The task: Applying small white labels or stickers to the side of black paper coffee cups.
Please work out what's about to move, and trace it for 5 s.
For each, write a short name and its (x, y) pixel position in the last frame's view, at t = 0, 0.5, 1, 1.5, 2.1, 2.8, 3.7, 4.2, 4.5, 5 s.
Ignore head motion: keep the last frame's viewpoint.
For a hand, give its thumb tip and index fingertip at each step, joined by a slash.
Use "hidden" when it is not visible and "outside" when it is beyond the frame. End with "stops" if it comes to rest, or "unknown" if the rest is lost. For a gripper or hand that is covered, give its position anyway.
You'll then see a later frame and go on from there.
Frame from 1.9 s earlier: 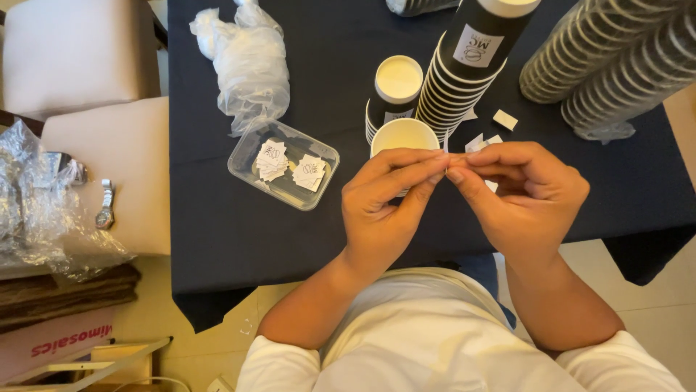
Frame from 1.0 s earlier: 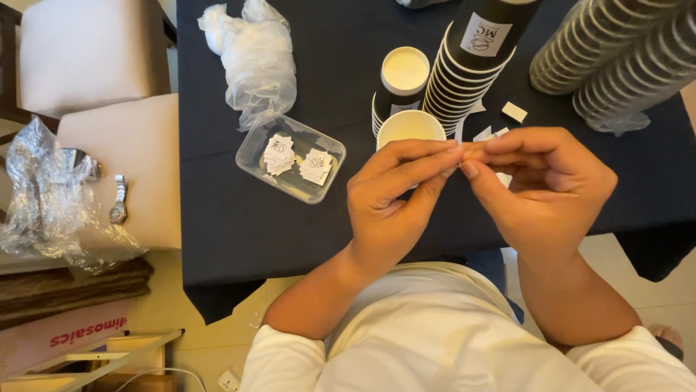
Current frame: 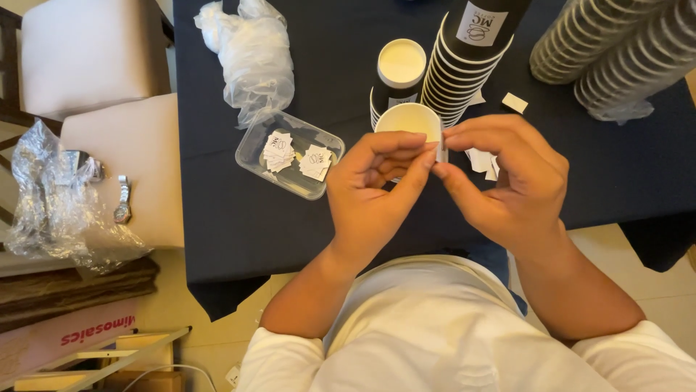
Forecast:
short stack of black paper cups: (408, 130) (408, 130) (408, 130) (408, 130) (408, 130) (408, 130) (422, 126) (443, 112) (434, 110) (435, 94)
single black paper cup: hidden hidden hidden hidden hidden hidden (432, 187) (433, 178) (432, 177) (431, 166)
white MC logo sticker: (440, 147) (448, 152) (444, 147) (453, 146) (454, 149) (454, 176) (478, 191) (469, 195) (469, 193) (462, 177)
left hand: (432, 158)/(421, 142) (444, 163)/(435, 132) (437, 155)/(425, 135) (441, 154)/(435, 140) (445, 158)/(446, 157) (445, 172)/(432, 130) (422, 163)/(440, 140) (427, 160)/(427, 127) (426, 161)/(424, 128) (420, 149)/(417, 103)
right hand: (434, 159)/(452, 143) (461, 143)/(458, 137) (464, 155)/(475, 113) (461, 154)/(485, 111) (458, 152)/(490, 110) (461, 172)/(443, 139) (476, 192)/(472, 192) (473, 190)/(469, 190) (472, 189)/(469, 188) (467, 171)/(474, 155)

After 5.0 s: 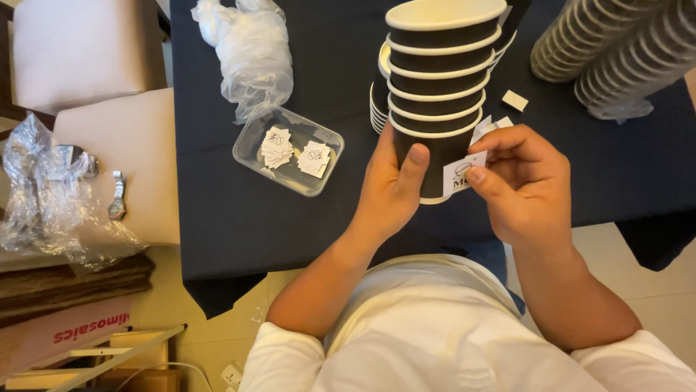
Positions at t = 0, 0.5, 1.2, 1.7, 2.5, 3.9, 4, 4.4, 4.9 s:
short stack of black paper cups: (438, 89) (441, 87) (435, 88) (439, 85) (431, 85) (433, 90) (432, 89) (380, 115) (369, 135)
single black paper cup: (433, 163) (438, 158) (432, 160) (437, 157) (431, 155) (435, 159) (433, 163) (441, 164) (476, 58)
white MC logo sticker: (463, 174) (460, 166) (456, 163) (457, 162) (451, 161) (442, 162) (441, 164) (434, 188) (421, 150)
left hand: (422, 145)/(419, 100) (430, 136)/(427, 97) (435, 139)/(422, 96) (429, 131)/(426, 98) (444, 138)/(430, 105) (424, 148)/(431, 104) (410, 149)/(424, 103) (428, 163)/(375, 99) (408, 176)/(376, 130)
right hand: (468, 169)/(476, 153) (467, 156)/(484, 143) (461, 156)/(480, 143) (464, 153)/(483, 142) (488, 150)/(481, 133) (463, 158)/(442, 117) (450, 163)/(444, 118) (436, 200)/(443, 143) (465, 102)/(518, 26)

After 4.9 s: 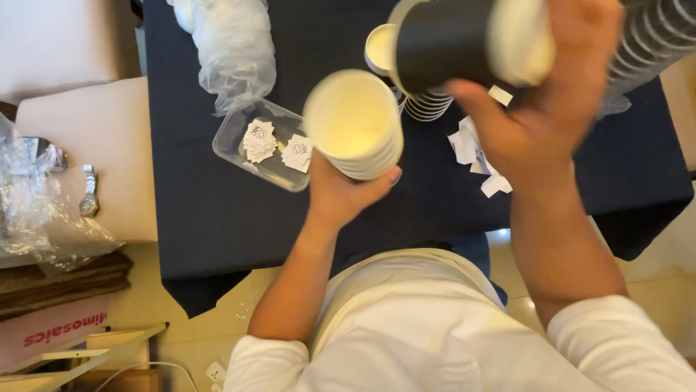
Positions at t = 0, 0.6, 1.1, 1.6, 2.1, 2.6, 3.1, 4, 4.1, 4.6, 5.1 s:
short stack of black paper cups: (355, 126) (393, 158) (395, 155) (389, 143) stops
single black paper cup: (468, 44) (385, 72) stops
white MC logo sticker: (408, 142) (393, 96) stops
white MC logo sticker: hidden hidden hidden (292, 137) (373, 177) (436, 153) (429, 159) (444, 176) stops
left hand: (395, 169)/(362, 121) (403, 194)/(383, 134) (310, 151)/(300, 132) (299, 140)/(294, 132) (369, 174)/(360, 164) (423, 169)/(428, 148) (428, 170)/(424, 154) (442, 195)/(439, 181) stops
right hand: (455, 92)/(510, 12) (402, 81)/(388, 41) (432, 180)/(437, 126) (379, 183)/(399, 127) (404, 200)/(434, 184) (432, 170)/(468, 155) (428, 177)/(452, 167) (455, 192)/(502, 159) stops

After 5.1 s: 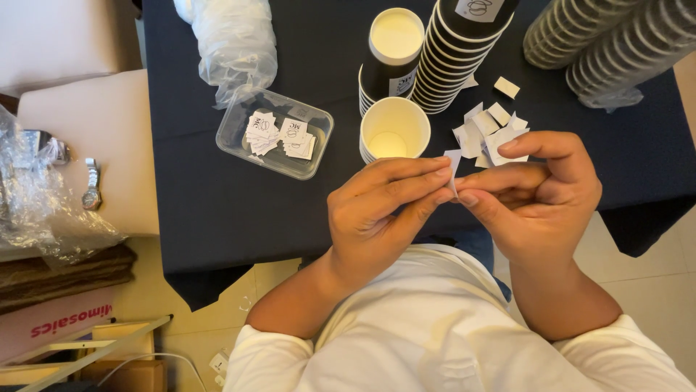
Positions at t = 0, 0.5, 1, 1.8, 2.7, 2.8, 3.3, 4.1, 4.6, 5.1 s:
white MC logo sticker: (452, 171) (451, 172) (451, 174) (447, 174) (434, 186) (431, 185) (436, 173) (435, 174) (439, 154) (439, 164)
left hand: (449, 192)/(446, 177) (447, 193)/(444, 178) (448, 196)/(445, 182) (434, 185)/(439, 177) (423, 178)/(432, 181) (421, 174)/(428, 181) (414, 168)/(413, 169) (424, 179)/(425, 173) (432, 177)/(421, 176) (436, 174)/(427, 142)
right hand: (463, 190)/(508, 155) (460, 190)/(505, 158) (461, 191)/(510, 157) (449, 183)/(521, 164) (440, 178)/(439, 182) (435, 176)/(436, 187) (431, 189)/(472, 167) (429, 181)/(437, 165) (440, 176)/(453, 153) (448, 170)/(455, 157)

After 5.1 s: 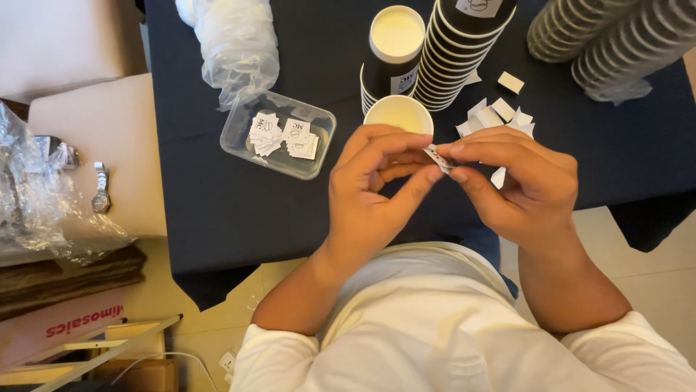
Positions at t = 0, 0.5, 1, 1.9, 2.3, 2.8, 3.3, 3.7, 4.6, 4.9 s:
white MC logo sticker: (439, 160) (446, 167) (447, 161) (438, 154) (437, 154) (432, 152) (432, 160) (443, 187) (421, 178) (444, 214)
left hand: (437, 170)/(427, 139) (430, 177)/(425, 150) (434, 171)/(425, 166) (431, 165)/(424, 149) (434, 168)/(425, 149) (427, 165)/(423, 151) (427, 169)/(425, 167) (430, 174)/(437, 171) (418, 182)/(433, 181) (429, 207)/(431, 204)
right hand: (449, 166)/(456, 153) (459, 199)/(491, 131) (459, 160)/(488, 126) (445, 155)/(478, 106) (443, 154)/(477, 104) (441, 157)/(484, 112) (436, 164)/(480, 118) (446, 171)/(417, 162) (429, 212)/(451, 177) (449, 196)/(424, 162)

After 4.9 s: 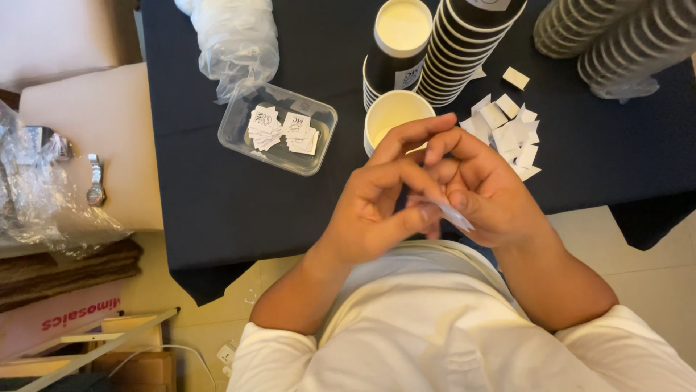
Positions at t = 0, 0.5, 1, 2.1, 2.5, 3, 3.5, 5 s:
short stack of black paper cups: (399, 120) (399, 120) (390, 128) (410, 134) (417, 134) (424, 131) (433, 126) (426, 126)
white MC logo sticker: (454, 216) (473, 155) (469, 148) (459, 184) (456, 186) (444, 192) (442, 180) (442, 180)
left hand: (439, 209)/(441, 206) (420, 176)/(353, 98) (385, 155)/(385, 126) (398, 164)/(399, 115) (400, 160)/(417, 145) (416, 167)/(418, 121) (411, 162)/(406, 122) (417, 165)/(400, 126)
right hand: (459, 197)/(432, 160) (480, 161)/(472, 124) (465, 157)/(474, 141) (449, 193)/(464, 152) (446, 180)/(441, 172) (437, 193)/(444, 171) (431, 179)/(446, 162) (420, 200)/(445, 159)

